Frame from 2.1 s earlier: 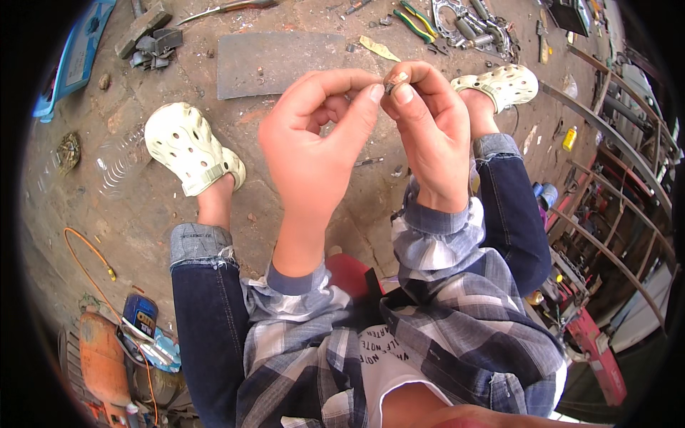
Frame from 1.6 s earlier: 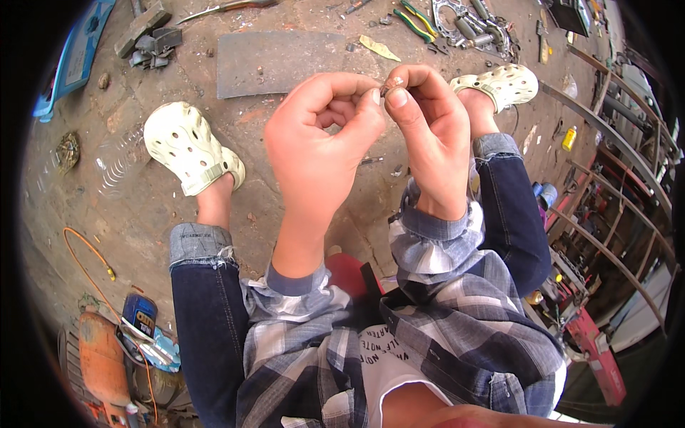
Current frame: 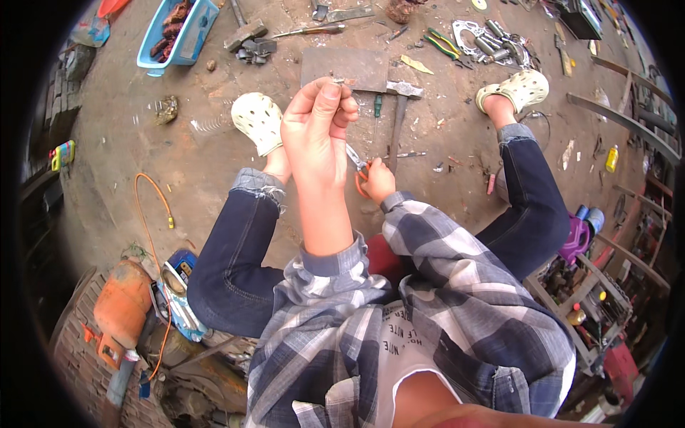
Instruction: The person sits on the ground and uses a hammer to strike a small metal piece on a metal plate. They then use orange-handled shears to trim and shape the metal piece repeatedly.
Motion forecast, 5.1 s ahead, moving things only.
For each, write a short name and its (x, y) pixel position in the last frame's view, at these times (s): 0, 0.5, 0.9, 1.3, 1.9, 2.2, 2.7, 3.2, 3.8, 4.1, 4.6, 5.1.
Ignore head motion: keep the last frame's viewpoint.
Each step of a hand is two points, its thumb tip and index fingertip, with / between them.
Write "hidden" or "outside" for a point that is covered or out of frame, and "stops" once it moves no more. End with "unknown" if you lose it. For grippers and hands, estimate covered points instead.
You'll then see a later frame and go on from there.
small metal piece: (341, 81) (382, 244) (381, 323) (393, 328) (391, 307) (394, 301) (390, 289) (396, 273) (391, 260) (392, 260) (388, 250) (395, 255)
orange-handled shears: (361, 167) (389, 161) (418, 301) (416, 300) (414, 287) (416, 284) (412, 274) (410, 260) (417, 256) (416, 254) (413, 247) (421, 247)
left hand: (328, 89)/(335, 81) (368, 246)/(371, 230) (363, 334)/(365, 318) (381, 339)/(385, 322) (382, 320)/(381, 299) (388, 314)/(383, 294) (379, 300)/(379, 275) (385, 283)/(389, 258) (382, 272)/(383, 240) (380, 273)/(378, 240) (372, 261)/(374, 231) (387, 264)/(382, 240)
right hand: (363, 170)/(374, 165) (376, 198)/(376, 187) (399, 335)/(432, 298) (401, 331)/(432, 295) (399, 324)/(432, 278) (402, 319)/(435, 274) (400, 305)/(437, 264) (401, 294)/(417, 257) (408, 289)/(439, 244) (408, 287)/(438, 243) (408, 278)/(436, 236) (415, 278)/(448, 238)

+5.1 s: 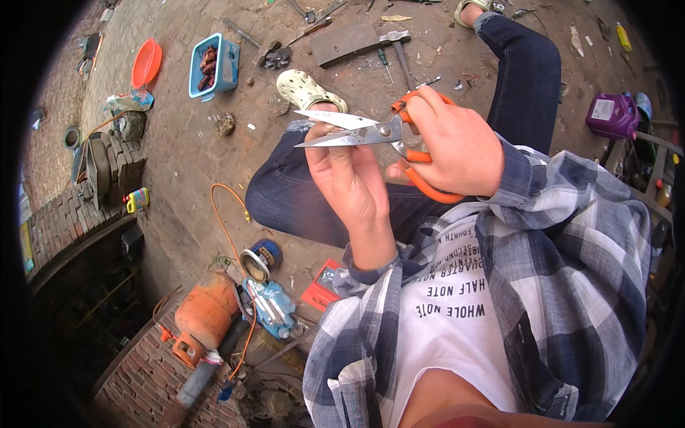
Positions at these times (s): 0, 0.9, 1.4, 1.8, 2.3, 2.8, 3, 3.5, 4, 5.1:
small metal piece: (342, 132) (344, 128) (346, 122) (344, 119) (345, 118) (346, 118) (345, 118) (347, 118) (350, 122) (345, 125)
orange-handled shears: (386, 132) (389, 128) (390, 122) (387, 120) (389, 117) (393, 121) (392, 122) (394, 120) (397, 121) (392, 124)
left hand: (330, 137)/(324, 120) (342, 138)/(330, 125) (343, 129)/(333, 117) (340, 126)/(329, 107) (344, 125)/(330, 107) (347, 126)/(336, 119) (345, 127)/(331, 120) (346, 125)/(334, 116) (355, 126)/(331, 118) (346, 128)/(322, 122)
right hand: (398, 172)/(415, 117) (402, 167)/(418, 108) (404, 161)/(421, 104) (402, 152)/(418, 103) (405, 148)/(419, 99) (406, 158)/(415, 110) (404, 161)/(413, 113) (410, 154)/(421, 112) (410, 156)/(421, 105) (404, 156)/(415, 117)

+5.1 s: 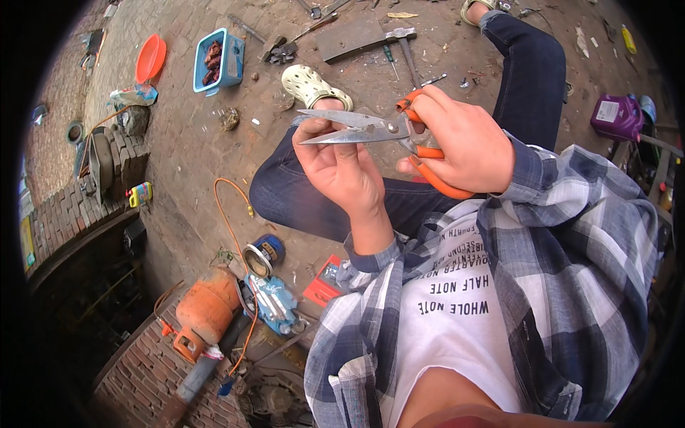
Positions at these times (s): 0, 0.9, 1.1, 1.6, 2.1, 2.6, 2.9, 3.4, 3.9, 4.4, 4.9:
small metal piece: (346, 128) (373, 132) (377, 131) (357, 132) (358, 129) (358, 127) (359, 123) (382, 114) (388, 114) (395, 120) (395, 122)
orange-handled shears: (395, 128) (418, 68) (422, 66) (410, 126) (408, 128) (407, 126) (408, 121) (413, 71) (425, 62) stops
left hand: (347, 133)/(322, 125) (369, 135)/(360, 132) (377, 130)/(365, 132) (358, 137)/(335, 135) (360, 135)/(335, 137) (359, 132)/(336, 136) (356, 127)/(334, 125) (375, 116)/(363, 101) (383, 120)/(377, 101) (390, 123)/(380, 113) (391, 125)/(384, 113)
right hand: (407, 162)/(420, 121) (384, 137)/(397, 126) (385, 135)/(400, 118) (417, 173)/(427, 113) (415, 175)/(427, 115) (417, 169)/(429, 110) (416, 158)/(434, 109) (400, 128)/(404, 111) (400, 119)/(405, 109) (407, 119)/(405, 117) (406, 121)/(405, 117)

